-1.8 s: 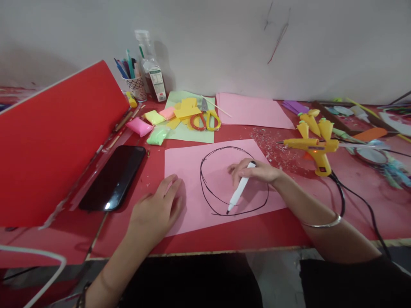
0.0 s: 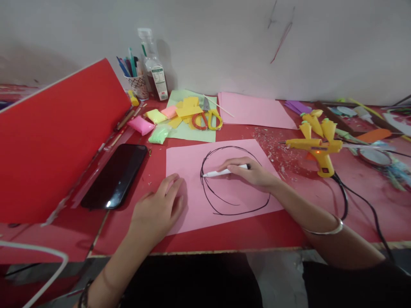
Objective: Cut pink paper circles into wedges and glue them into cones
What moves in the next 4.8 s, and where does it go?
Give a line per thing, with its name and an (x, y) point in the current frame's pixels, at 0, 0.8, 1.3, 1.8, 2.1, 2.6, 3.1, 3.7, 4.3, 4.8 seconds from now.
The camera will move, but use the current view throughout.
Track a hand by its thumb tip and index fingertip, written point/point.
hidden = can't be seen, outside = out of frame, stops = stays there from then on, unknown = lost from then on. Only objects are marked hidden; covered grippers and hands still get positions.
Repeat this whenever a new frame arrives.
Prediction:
pink paper sheet with a drawn circle: (221, 183) (221, 183) (221, 183) (221, 183) (221, 183) (213, 182) (221, 184) stops
white marker with black cap: (226, 172) (230, 183) (227, 176) (242, 189) (234, 167) (283, 135) (237, 157) (225, 165) (225, 162) (234, 151)
left hand: (178, 195)/(180, 180) (177, 195)/(179, 180) (178, 195)/(179, 180) (178, 195)/(178, 180) (178, 196)/(179, 181) (174, 220)/(181, 198) (201, 227)/(203, 227) (199, 208)/(204, 208) stops
right hand: (225, 168)/(216, 173) (227, 177)/(222, 186) (228, 171)/(218, 179) (234, 172)/(235, 194) (242, 160)/(229, 171) (286, 137)/(278, 129) (237, 158)/(235, 155) (225, 163)/(224, 167) (226, 161)/(223, 163) (235, 151)/(232, 152)

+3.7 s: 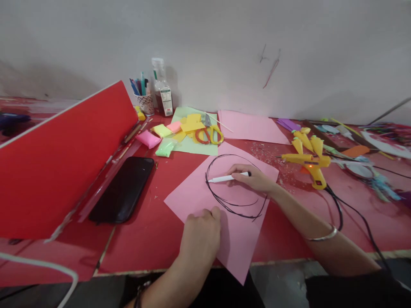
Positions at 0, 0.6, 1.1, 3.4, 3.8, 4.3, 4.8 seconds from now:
pink paper sheet with a drawn circle: (223, 197) (223, 197) (223, 197) (196, 157) (217, 164) (222, 176) (217, 180)
white marker with black cap: (229, 178) (228, 174) (236, 164) (287, 134) (259, 147) (254, 132) (212, 157)
right hand: (229, 175)/(228, 180) (230, 174)/(227, 176) (237, 164)/(234, 165) (262, 140)/(274, 138) (249, 151)/(254, 151) (244, 151)/(240, 148) (212, 156)/(208, 156)

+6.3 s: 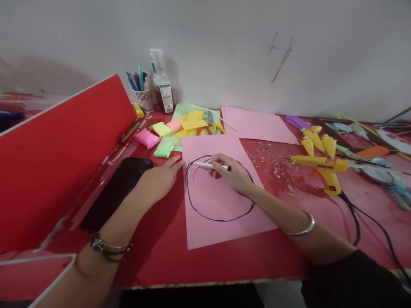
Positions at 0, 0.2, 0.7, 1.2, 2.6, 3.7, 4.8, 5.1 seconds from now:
white marker with black cap: (213, 166) (210, 169) (210, 180) (208, 174) (214, 187) (227, 162) (222, 165) (215, 169)
right hand: (212, 163)/(210, 168) (210, 166)/(209, 171) (210, 172)/(212, 180) (208, 169)/(209, 176) (212, 175)/(214, 187) (220, 155)/(228, 162) (214, 167)/(210, 163) (209, 169)/(203, 167)

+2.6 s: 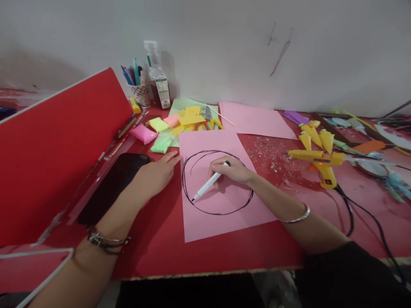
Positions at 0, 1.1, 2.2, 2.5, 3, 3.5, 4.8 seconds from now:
white marker with black cap: (211, 181) (224, 157) (219, 159) (212, 163) (207, 169) (206, 169) (210, 185)
right hand: (209, 169)/(211, 182) (217, 149)/(225, 157) (211, 162)/(207, 157) (206, 164)/(200, 162) (201, 171)/(194, 169) (200, 172)/(194, 170) (206, 186)/(202, 191)

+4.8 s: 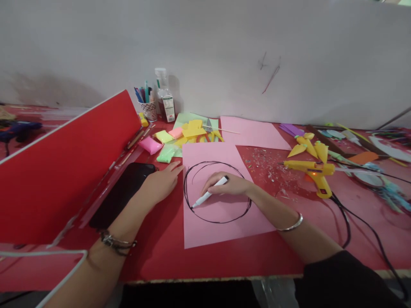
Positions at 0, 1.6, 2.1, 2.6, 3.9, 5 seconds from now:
white marker with black cap: (210, 192) (230, 158) (232, 157) (238, 152) (225, 202) (229, 214)
right hand: (206, 193)/(202, 198) (229, 161)/(222, 158) (228, 161)/(222, 157) (233, 154)/(228, 149) (215, 200)/(207, 206) (207, 215)/(214, 228)

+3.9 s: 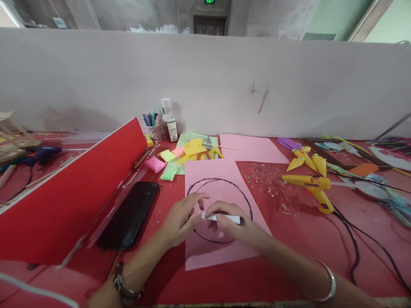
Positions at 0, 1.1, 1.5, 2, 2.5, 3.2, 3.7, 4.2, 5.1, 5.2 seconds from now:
pink paper sheet with a drawn circle: (219, 198) (219, 198) (219, 198) (219, 198) (219, 198) (219, 198) (219, 198) (219, 198) (192, 172) (187, 171)
white marker with black cap: (223, 219) (228, 232) (181, 171) (176, 176) (173, 181) (173, 181) hidden hidden hidden hidden
scissors with red and yellow handles: (210, 148) (210, 148) (210, 148) (210, 148) (212, 143) (235, 124) (274, 178) (263, 174) (276, 171) (274, 171)
left hand: (203, 210)/(211, 201) (215, 215)/(218, 226) (171, 187)/(177, 174) (184, 193)/(186, 188) (191, 200)/(193, 188) (195, 202)/(190, 191) (198, 173)/(195, 167) (200, 173)/(194, 163) (143, 155)/(140, 154) (139, 156)/(134, 158)
right hand: (213, 218)/(206, 223) (207, 233)/(214, 247) (216, 179)/(213, 178) (204, 156)/(207, 154) (209, 144)/(213, 143) (238, 135)/(230, 141) (256, 178)/(257, 178) (247, 182)/(249, 186) (255, 173)/(262, 178) (256, 172)/(261, 178)

